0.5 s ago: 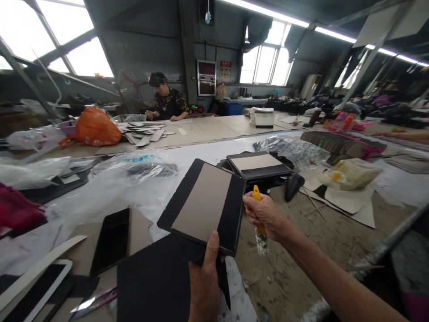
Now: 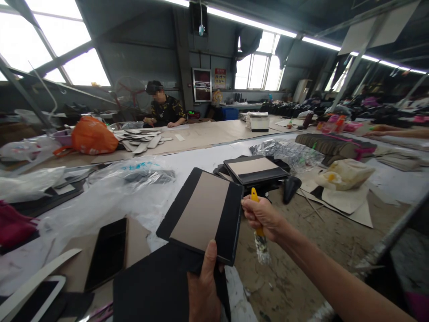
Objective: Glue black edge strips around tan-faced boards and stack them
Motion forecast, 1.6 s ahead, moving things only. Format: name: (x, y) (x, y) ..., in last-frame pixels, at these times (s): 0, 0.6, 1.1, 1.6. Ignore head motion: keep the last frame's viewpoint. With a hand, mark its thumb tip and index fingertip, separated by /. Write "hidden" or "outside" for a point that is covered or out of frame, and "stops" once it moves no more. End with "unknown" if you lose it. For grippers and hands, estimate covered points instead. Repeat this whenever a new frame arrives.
yellow-handled glue brush: (258, 225) (260, 243) (259, 274) (259, 285)
right hand: (239, 204)/(247, 203) (238, 218)/(246, 216) (231, 237)/(239, 235) (229, 250)/(237, 247)

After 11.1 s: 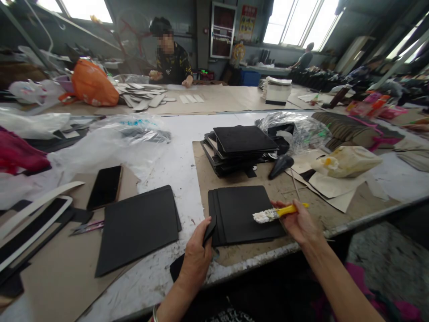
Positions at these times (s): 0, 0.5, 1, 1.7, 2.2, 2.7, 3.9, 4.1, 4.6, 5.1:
yellow-handled glue brush: (280, 212) (277, 213) (243, 189) (233, 187) (241, 223) (258, 223) (286, 190) (290, 200) (294, 212) (302, 226)
black edge strip: (210, 230) (214, 235) (217, 259) (217, 259) (217, 261) stops
left hand: (207, 234)/(211, 220) (205, 242)/(213, 223) (199, 263)/(219, 241) (200, 263)/(218, 241) (200, 262)/(220, 241) stops
right hand: (290, 198)/(286, 205) (287, 202)/(285, 205) (251, 180)/(245, 186) (234, 178)/(234, 185) (243, 208)/(240, 219) (263, 209)/(259, 218) (292, 182)/(285, 188) (294, 187)/(287, 197) (295, 199)/(290, 210) (305, 212)/(299, 222)

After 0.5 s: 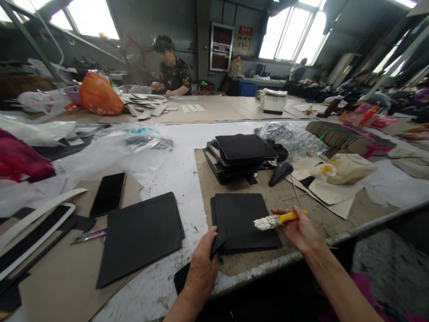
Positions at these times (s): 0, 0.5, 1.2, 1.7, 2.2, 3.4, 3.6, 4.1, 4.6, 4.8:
yellow-handled glue brush: (280, 219) (247, 195) (237, 194) (246, 229) (262, 229) (288, 196) (293, 207) (297, 218) (306, 232) (313, 231)
black edge strip: (218, 242) (221, 268) (222, 267) (222, 269) stops
left hand: (209, 249)/(217, 230) (203, 271)/(223, 248) (204, 272)/(223, 248) (204, 271)/(224, 249) (205, 269)/(225, 250) (203, 267)/(225, 247) (203, 269)/(224, 248) stops
right hand: (289, 208)/(287, 211) (254, 186)/(248, 192) (238, 184)/(237, 191) (247, 214)/(244, 225) (267, 215)/(263, 224) (293, 188)/(286, 194) (295, 193)/(289, 203) (298, 205)/(292, 216) (308, 218)/(302, 229) (317, 218)/(309, 228)

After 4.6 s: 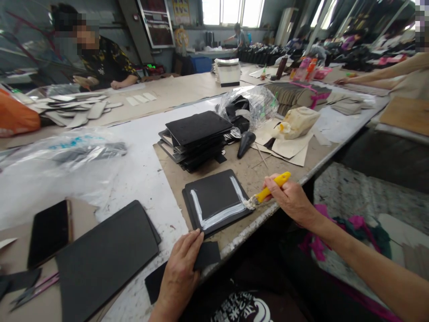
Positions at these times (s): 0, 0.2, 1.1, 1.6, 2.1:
yellow-handled glue brush: (267, 191) (272, 187) (237, 203) (265, 194) (205, 182)
right hand: (265, 178)/(264, 188) (271, 175)/(270, 186) (239, 189)/(237, 198) (265, 180)/(265, 190) (203, 172)/(206, 178)

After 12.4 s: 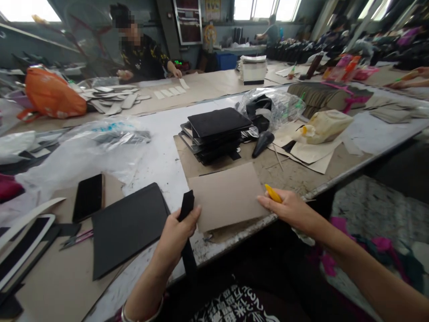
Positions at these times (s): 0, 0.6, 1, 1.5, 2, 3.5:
yellow-handled glue brush: (280, 202) (264, 193) (263, 196) stops
black edge strip: (187, 206) (202, 199) stops
left hand: (203, 206)/(197, 217) (210, 202)/(205, 211) (209, 202)/(206, 211) (209, 203)/(207, 210) (211, 203)/(207, 210) (210, 204)/(205, 212)
right hand: (257, 199)/(267, 209) (254, 194)/(260, 201) stops

